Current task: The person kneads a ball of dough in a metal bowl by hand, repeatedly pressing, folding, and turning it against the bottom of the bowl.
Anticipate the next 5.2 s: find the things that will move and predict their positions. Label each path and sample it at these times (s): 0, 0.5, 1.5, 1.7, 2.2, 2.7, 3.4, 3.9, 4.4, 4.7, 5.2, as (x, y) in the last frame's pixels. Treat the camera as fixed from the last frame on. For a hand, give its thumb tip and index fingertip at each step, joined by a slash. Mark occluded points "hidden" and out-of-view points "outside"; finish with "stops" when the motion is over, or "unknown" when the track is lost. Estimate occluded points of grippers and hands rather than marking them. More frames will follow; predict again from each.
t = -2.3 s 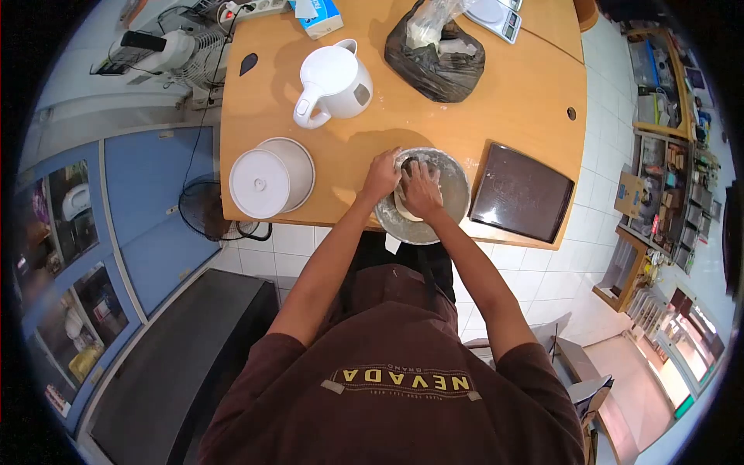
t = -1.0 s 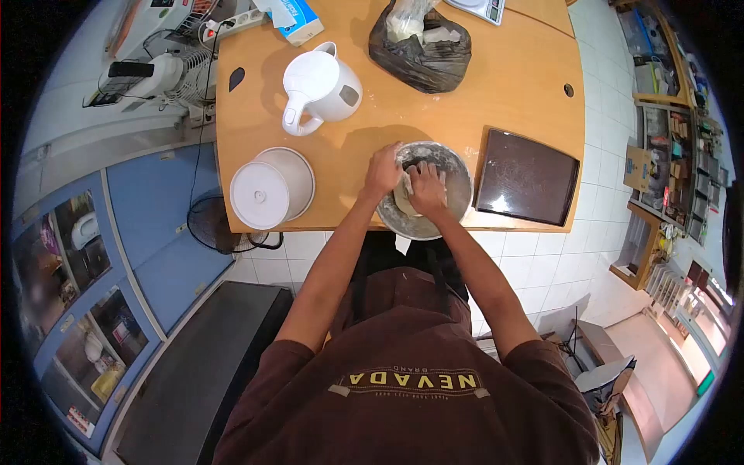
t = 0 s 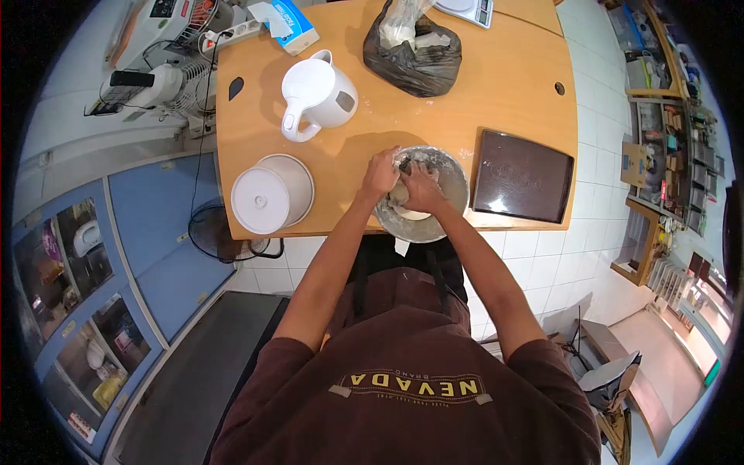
ball of dough: (410, 198) (414, 190) (419, 191) (421, 192) (420, 184) (422, 195) (420, 192) (421, 186) (415, 187) stops
right hand: (403, 203)/(399, 168) (413, 194)/(409, 165) (399, 194)/(402, 168) (392, 210)/(397, 177) (402, 202)/(400, 170) (421, 202)/(411, 181) (404, 187)/(407, 169) (396, 200)/(400, 171) (418, 192)/(408, 159) (418, 199)/(416, 172) (418, 182)/(426, 167)

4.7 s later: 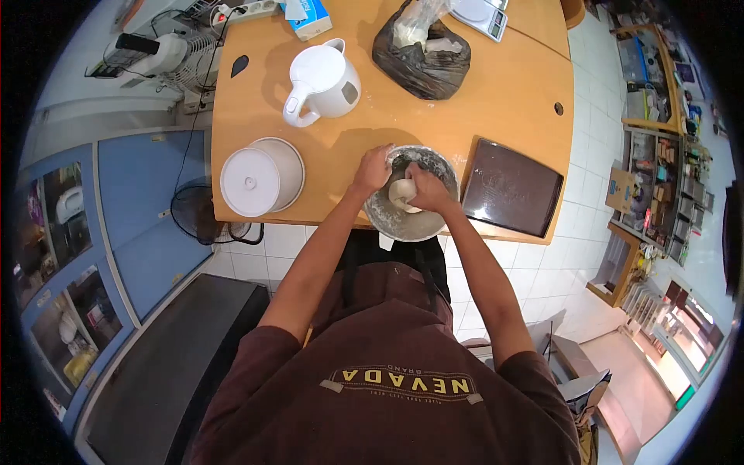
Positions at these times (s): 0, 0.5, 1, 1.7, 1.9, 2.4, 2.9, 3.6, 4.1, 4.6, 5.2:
right hand: (408, 198)/(409, 171) (410, 182)/(419, 168) (390, 177)/(403, 169) (379, 202)/(389, 178) (381, 202)/(389, 175) (407, 210)/(400, 182) (402, 173)/(419, 160) (389, 197)/(394, 165) (409, 198)/(403, 167) (409, 192)/(418, 168) (391, 183)/(403, 163)

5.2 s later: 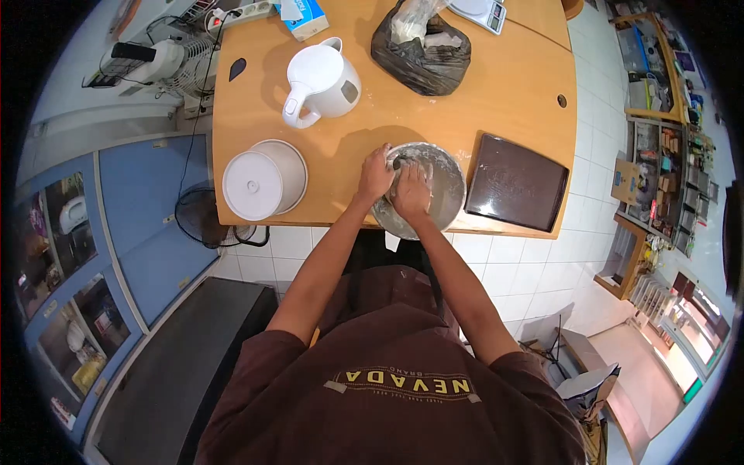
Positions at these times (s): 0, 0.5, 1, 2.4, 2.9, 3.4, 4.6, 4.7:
ball of dough: (408, 185) (407, 193) (406, 190) (412, 199) (414, 176) (412, 175) (412, 189) (413, 191)
right hand: (395, 181)/(406, 161) (378, 197)/(392, 167) (399, 196)/(404, 167) (406, 204)/(409, 174) (418, 174)/(426, 159) (405, 154)/(414, 153) (407, 185)/(408, 162) (408, 194)/(405, 167)

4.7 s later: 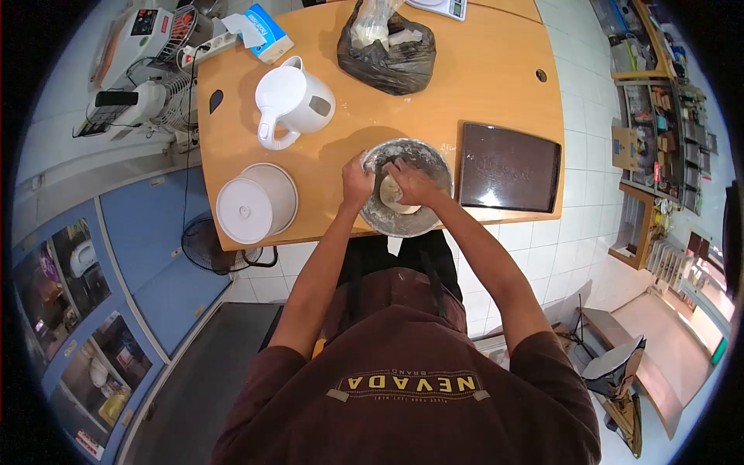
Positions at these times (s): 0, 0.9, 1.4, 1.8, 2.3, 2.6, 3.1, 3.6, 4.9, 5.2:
right hand: (396, 196)/(389, 170) (387, 171)/(393, 155) (371, 185)/(376, 159) (387, 171)/(387, 158) (395, 183)/(393, 158) (390, 172)/(395, 153) (376, 199)/(378, 174) (393, 178)/(390, 162) (388, 201)/(395, 169) (407, 211)/(403, 181)

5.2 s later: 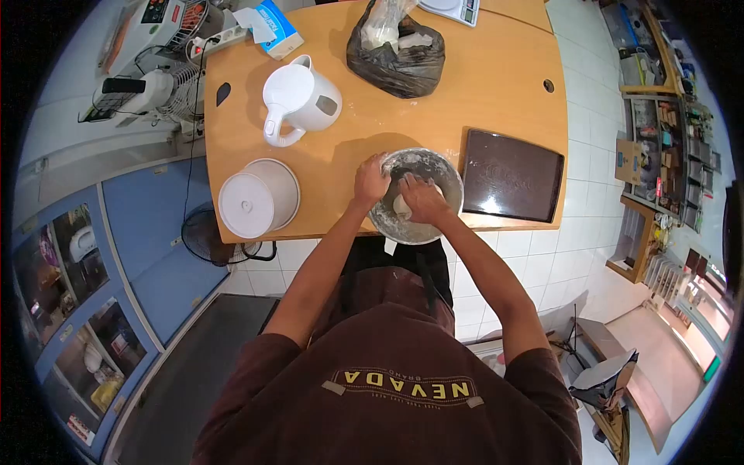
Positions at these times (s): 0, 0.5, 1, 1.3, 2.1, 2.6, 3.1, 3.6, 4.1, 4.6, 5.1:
ball of dough: (415, 201) (402, 186) (402, 192) (403, 187) (408, 190) (407, 197) (410, 188) (406, 195) (401, 182) stops
left hand: (385, 170)/(385, 152) (376, 167)/(374, 149) (379, 168)/(379, 150) (380, 169)/(379, 149) (372, 168)/(373, 149) (373, 168)/(371, 149) (373, 169)/(371, 149) (364, 199)/(353, 180) (365, 187)/(358, 170) stops
right hand: (407, 214)/(405, 184) (407, 169)/(415, 163) (381, 196)/(392, 171) (381, 198)/(391, 166) (406, 183)/(411, 169) (391, 198)/(394, 171) (383, 192)/(391, 169) (402, 201)/(390, 179) (402, 182)/(395, 160) (386, 194)/(384, 170) (397, 197)/(392, 162)

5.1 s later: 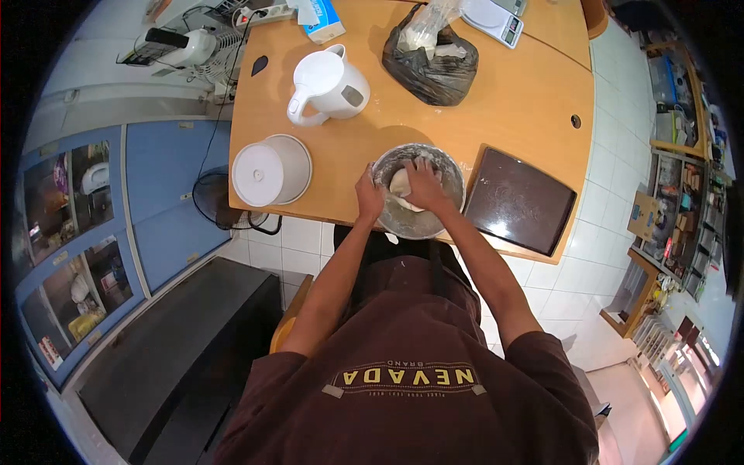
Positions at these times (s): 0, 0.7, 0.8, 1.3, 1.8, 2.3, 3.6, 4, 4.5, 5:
left hand: (376, 182)/(371, 161) (369, 180)/(364, 157) (369, 180)/(363, 157) (370, 178)/(365, 156) (373, 177)/(367, 154) (371, 172)/(366, 151) (370, 189)/(358, 167) stops
right hand: (402, 197)/(405, 163) (416, 182)/(429, 168) (414, 180)/(427, 166) (393, 176)/(402, 157) (390, 205)/(390, 172) (407, 185)/(412, 163) (411, 204)/(420, 171) (417, 194)/(415, 176) (412, 201)/(415, 181) (413, 190)/(414, 171)

